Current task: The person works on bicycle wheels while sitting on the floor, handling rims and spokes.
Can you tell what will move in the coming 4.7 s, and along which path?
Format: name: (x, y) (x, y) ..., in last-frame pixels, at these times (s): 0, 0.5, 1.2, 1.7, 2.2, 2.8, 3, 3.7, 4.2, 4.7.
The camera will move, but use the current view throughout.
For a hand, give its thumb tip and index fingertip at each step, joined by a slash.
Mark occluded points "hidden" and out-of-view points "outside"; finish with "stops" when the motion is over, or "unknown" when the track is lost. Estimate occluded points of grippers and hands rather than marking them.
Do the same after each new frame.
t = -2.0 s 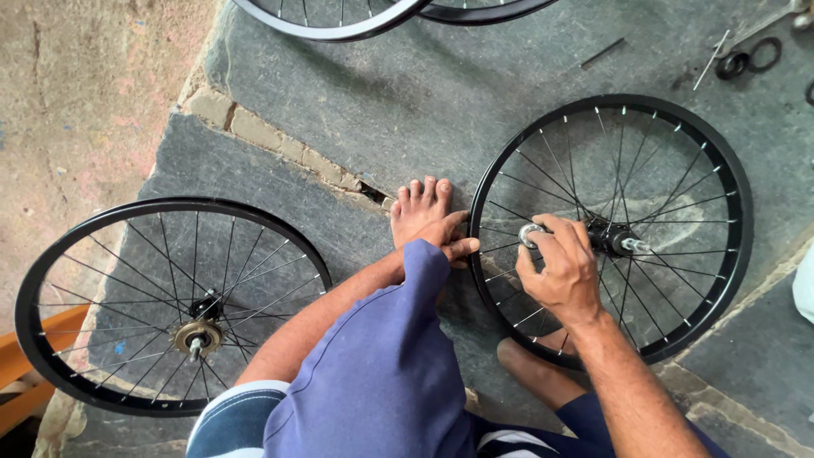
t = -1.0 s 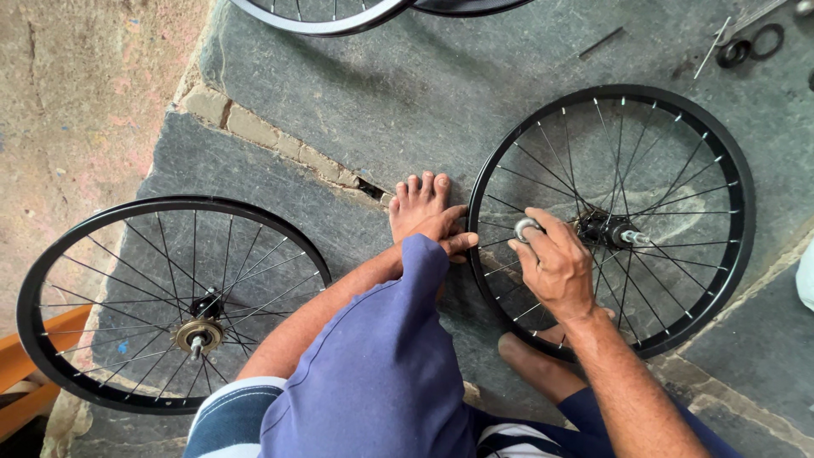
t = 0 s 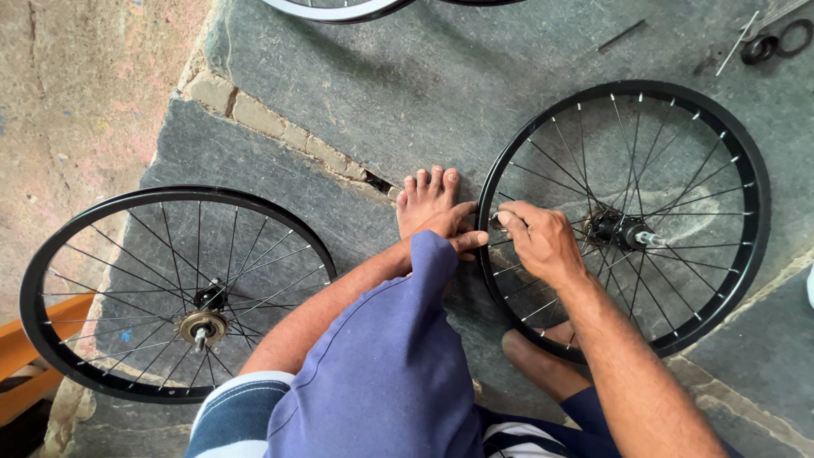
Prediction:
round silver spoke wrench: (501, 220) (504, 219) (496, 221) (506, 217) (502, 218) (502, 220) (500, 218) (499, 219) (532, 219) (501, 213)
right hand: (505, 216)/(504, 207) (496, 233)/(502, 203) (495, 229)/(505, 214) (497, 234)/(502, 206) (503, 230)/(510, 215) (498, 240)/(504, 203) (503, 224)/(503, 210) (503, 225)/(503, 210) (525, 231)/(532, 220) (506, 226)/(504, 213)

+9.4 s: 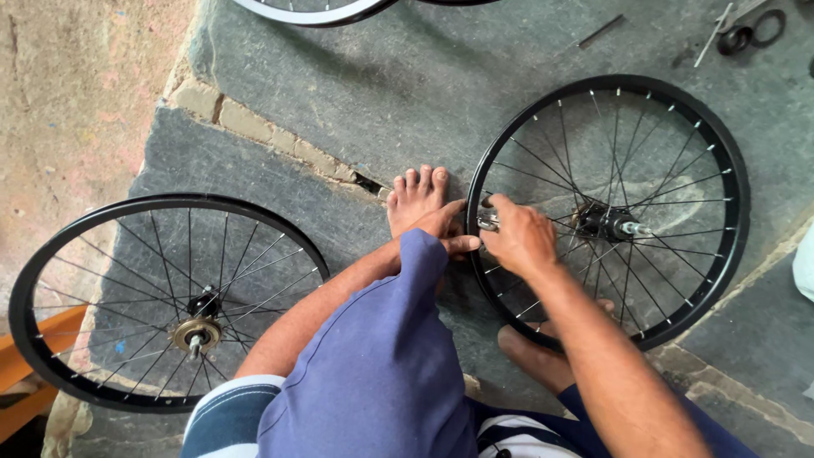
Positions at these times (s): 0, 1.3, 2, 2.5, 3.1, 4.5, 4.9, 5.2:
round silver spoke wrench: (488, 220) (484, 220) (487, 218) (486, 215) (520, 212) (488, 214) stops
right hand: (484, 233)/(493, 205) (481, 228)/(487, 206) (482, 222)/(491, 203) (488, 216)/(491, 204) (516, 226)/(519, 210) (487, 228)/(493, 206) (486, 229)/(493, 203) (495, 221)/(498, 199)

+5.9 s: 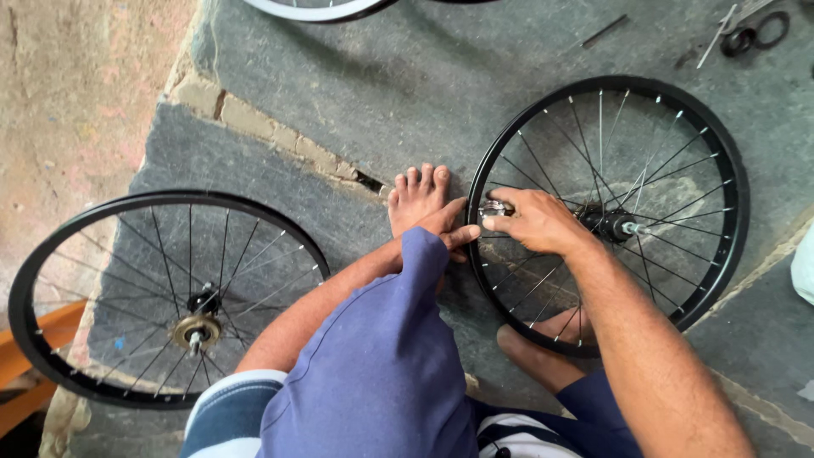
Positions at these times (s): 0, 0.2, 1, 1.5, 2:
round silver spoke wrench: (495, 209) (489, 211) (492, 207) (505, 241) (493, 224)
left hand: (478, 236)/(462, 206) (481, 237)/(467, 203) (482, 235)/(468, 198) (486, 248)/(474, 193) (483, 265)/(464, 213)
right hand: (489, 225)/(491, 200) (494, 207)/(497, 201) (490, 210)/(496, 195) (506, 244)/(509, 230) (497, 221)/(499, 213)

